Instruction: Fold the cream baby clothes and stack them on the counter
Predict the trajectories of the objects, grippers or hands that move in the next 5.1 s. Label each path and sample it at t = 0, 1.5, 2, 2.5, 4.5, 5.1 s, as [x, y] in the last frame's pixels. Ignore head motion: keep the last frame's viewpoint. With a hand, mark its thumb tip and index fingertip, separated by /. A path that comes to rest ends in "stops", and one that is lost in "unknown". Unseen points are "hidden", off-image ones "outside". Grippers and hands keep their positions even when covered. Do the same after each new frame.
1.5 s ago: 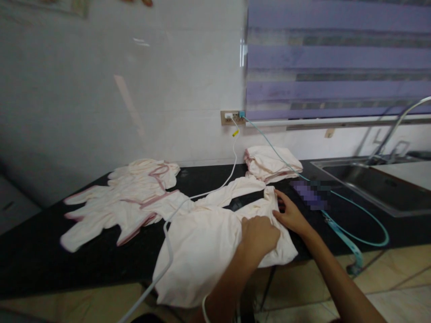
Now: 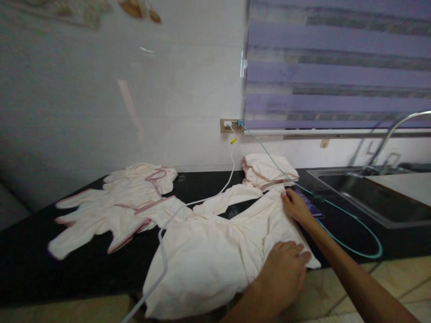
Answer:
cream pants: [237, 244] [289, 247] [292, 243] [288, 239] [286, 243] [288, 238]
left hand: [307, 271]/[313, 261] [278, 255]/[279, 240] [278, 213]/[269, 218] [269, 202]/[269, 195] [263, 214]/[256, 197] [253, 207]/[248, 201]

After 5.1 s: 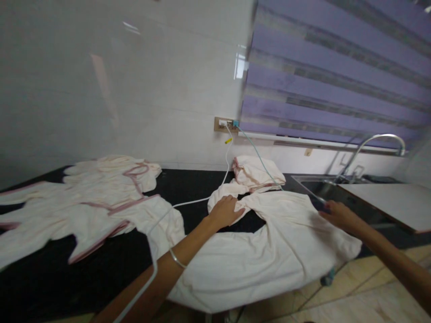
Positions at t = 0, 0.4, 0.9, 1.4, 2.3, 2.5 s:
cream pants: [275, 240] [268, 237] [267, 239] [264, 243] stops
left hand: [243, 210]/[238, 203] [230, 212]/[231, 209] [254, 230]/[256, 228] [241, 218]/[232, 207] [205, 185]/[205, 183] [198, 183]/[200, 180]
right hand: [318, 214]/[325, 214] [256, 190]/[255, 194] [260, 198]/[260, 193] [257, 198]/[257, 199] stops

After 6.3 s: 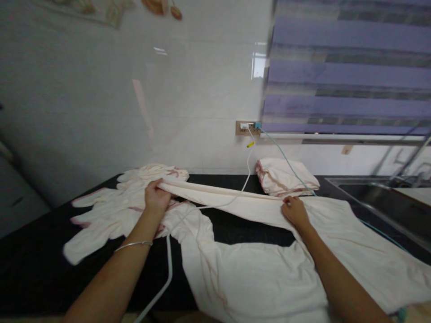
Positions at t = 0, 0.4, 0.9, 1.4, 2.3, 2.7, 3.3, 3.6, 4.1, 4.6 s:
right hand: [286, 205]/[284, 202] [286, 205]/[284, 202] [276, 201]/[274, 199] [269, 209]/[266, 202] [269, 209]/[266, 202] [264, 215]/[263, 203] [276, 205]/[272, 203] [273, 206]/[271, 203] [285, 198]/[281, 195] [291, 207]/[286, 203]

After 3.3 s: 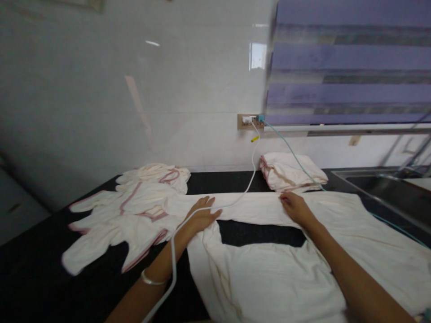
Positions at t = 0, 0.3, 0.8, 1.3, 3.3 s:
cream pants: [296, 251] [296, 250] [305, 254] [303, 250] [293, 247]
left hand: [216, 208]/[212, 198] [218, 211]/[214, 200] [281, 250]/[273, 249] [264, 236]/[243, 245] [165, 253]/[149, 248]
right hand: [283, 202]/[279, 200] [280, 203]/[278, 200] [293, 194]/[288, 191] [298, 204]/[293, 199] [299, 207]/[293, 201]

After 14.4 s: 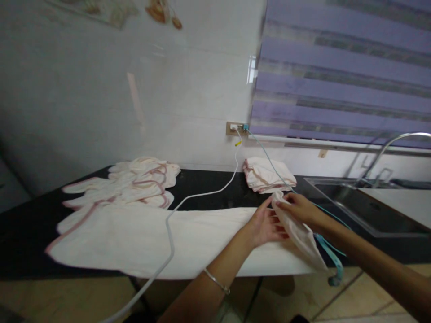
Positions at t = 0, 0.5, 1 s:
cream pants: [212, 242] [201, 241] [198, 241]
left hand: [271, 198]/[282, 211] [264, 219]/[267, 216] [256, 222]/[260, 216]
right hand: [275, 203]/[280, 206] [273, 234]/[272, 232] [263, 264]/[251, 251]

